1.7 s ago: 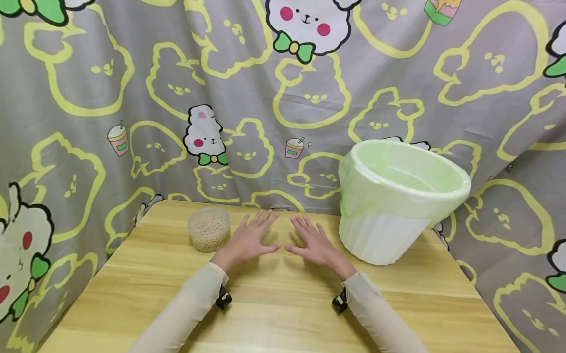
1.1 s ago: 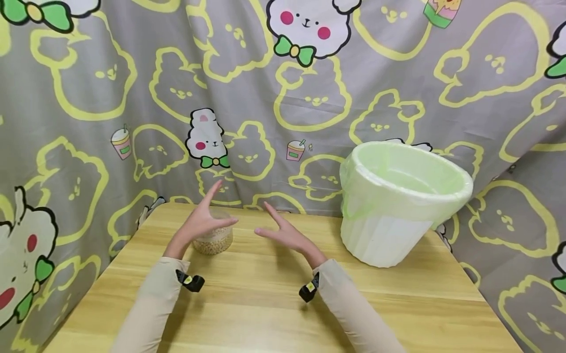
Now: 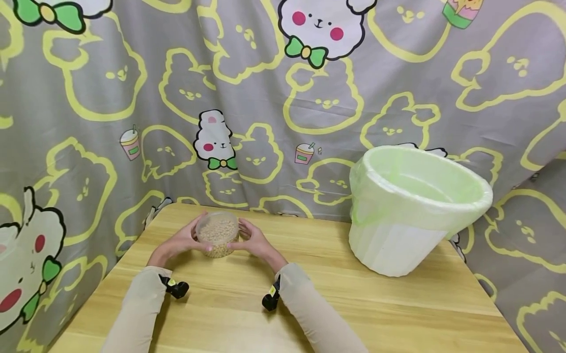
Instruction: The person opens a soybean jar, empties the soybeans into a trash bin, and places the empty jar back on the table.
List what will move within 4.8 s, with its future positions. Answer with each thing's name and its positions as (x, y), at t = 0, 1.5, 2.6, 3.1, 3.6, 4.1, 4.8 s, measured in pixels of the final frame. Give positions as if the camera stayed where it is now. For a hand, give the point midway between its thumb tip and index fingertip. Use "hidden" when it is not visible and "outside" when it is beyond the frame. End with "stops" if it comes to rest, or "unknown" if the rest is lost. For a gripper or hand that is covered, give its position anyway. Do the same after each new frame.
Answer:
clear plastic soybean jar: (218, 237) (267, 209) (299, 208) (300, 214) (295, 225) stops
round translucent jar lid: (217, 227) (267, 200) (299, 200) (302, 206) (297, 216) stops
left hand: (207, 231) (261, 205) (297, 207) (299, 211) (296, 220) stops
right hand: (231, 232) (282, 209) (315, 207) (308, 206) (305, 214) stops

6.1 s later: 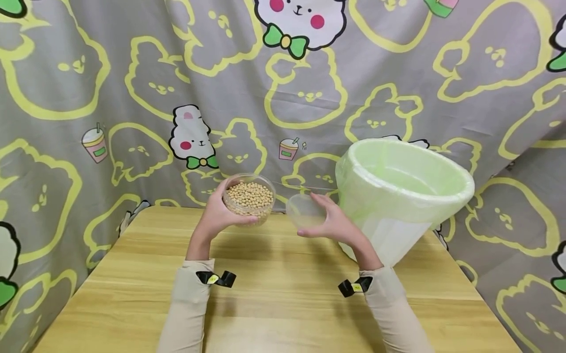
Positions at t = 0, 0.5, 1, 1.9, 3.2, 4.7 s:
clear plastic soybean jar: (249, 200) (246, 198) (248, 198) (250, 200) (250, 201) (291, 174)
round translucent jar lid: (306, 213) (307, 234) (306, 251) (307, 254) (312, 257) (312, 257)
left hand: (247, 198) (244, 196) (247, 198) (248, 198) (248, 200) (291, 169)
right hand: (305, 213) (307, 233) (307, 249) (305, 256) (382, 183) (378, 188)

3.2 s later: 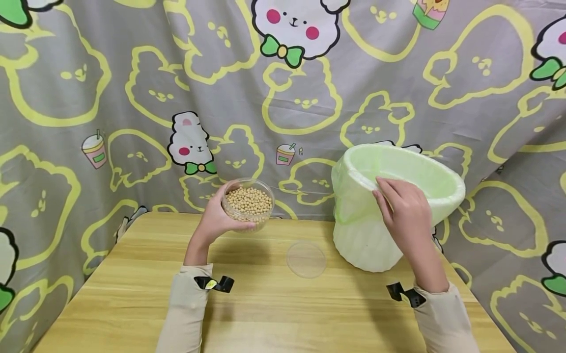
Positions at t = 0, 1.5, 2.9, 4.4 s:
clear plastic soybean jar: (248, 205) (288, 177) (325, 146) (335, 141)
left hand: (246, 204) (288, 173) (330, 141) (339, 138)

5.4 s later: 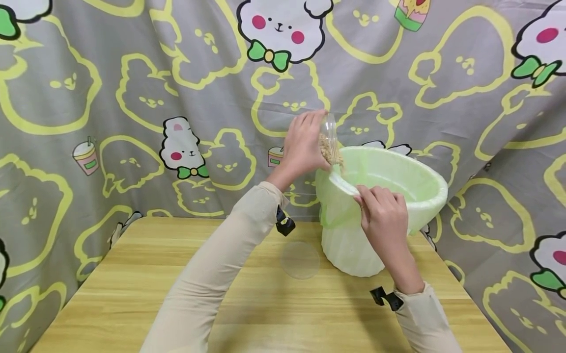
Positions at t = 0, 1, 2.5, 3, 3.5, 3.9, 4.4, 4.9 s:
clear plastic soybean jar: (327, 141) (328, 142) (339, 143) (343, 144) (347, 145) (352, 146) (355, 147) (359, 148)
left hand: (331, 140) (332, 141) (343, 142) (341, 134) (344, 135) (349, 133) (356, 134) (360, 137)

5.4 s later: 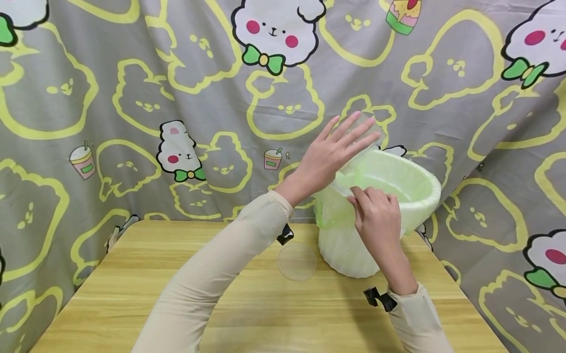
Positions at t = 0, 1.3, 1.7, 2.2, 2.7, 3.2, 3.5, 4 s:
clear plastic soybean jar: (356, 147) (353, 147) (351, 146) (306, 148) (246, 188) (227, 223) (221, 236) (218, 242)
left hand: (356, 137) (353, 137) (351, 132) (306, 149) (240, 185) (222, 221) (213, 235) (209, 241)

